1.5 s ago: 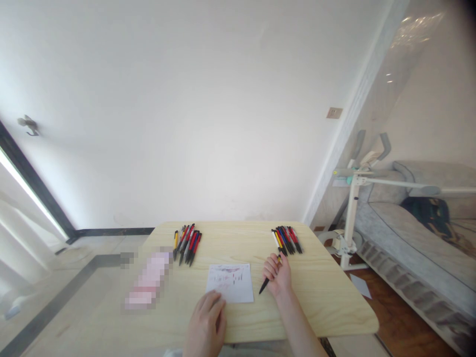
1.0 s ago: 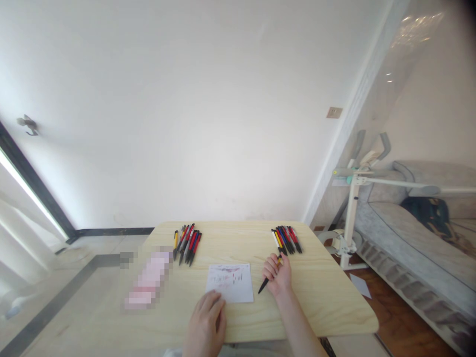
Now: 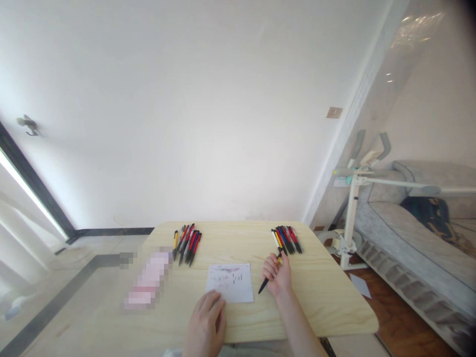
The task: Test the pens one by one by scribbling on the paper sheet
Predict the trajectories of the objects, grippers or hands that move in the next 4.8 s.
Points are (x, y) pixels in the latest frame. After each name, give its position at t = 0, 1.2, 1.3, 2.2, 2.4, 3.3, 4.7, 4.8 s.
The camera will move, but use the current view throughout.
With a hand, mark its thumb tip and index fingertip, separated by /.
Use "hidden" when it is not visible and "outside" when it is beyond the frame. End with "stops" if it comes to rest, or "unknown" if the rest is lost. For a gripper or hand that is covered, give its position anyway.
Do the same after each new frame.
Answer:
yellow and black pen: (271, 273) (270, 272) (270, 271) (266, 269) (266, 268) (268, 262) (266, 252) (267, 252)
right hand: (281, 252)/(278, 264) (278, 252)/(275, 259) (278, 252)/(275, 259) (272, 253)/(272, 256) (272, 251)/(271, 251) (270, 252)/(271, 247) (267, 252)/(267, 252) (268, 252)/(267, 252)

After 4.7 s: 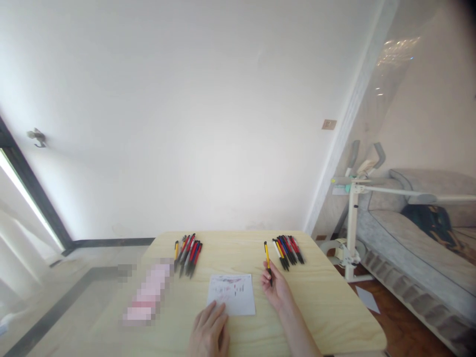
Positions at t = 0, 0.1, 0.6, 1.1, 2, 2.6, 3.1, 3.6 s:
yellow and black pen: (269, 263) (269, 263) (267, 261) (264, 259) (254, 264) (261, 271) (261, 274) (265, 271)
right hand: (269, 263)/(269, 263) (270, 263)/(269, 263) (268, 266)/(268, 260) (269, 262)/(268, 262) (263, 265)/(258, 262) (265, 277)/(267, 276) (264, 281)/(263, 283) (267, 283)/(263, 278)

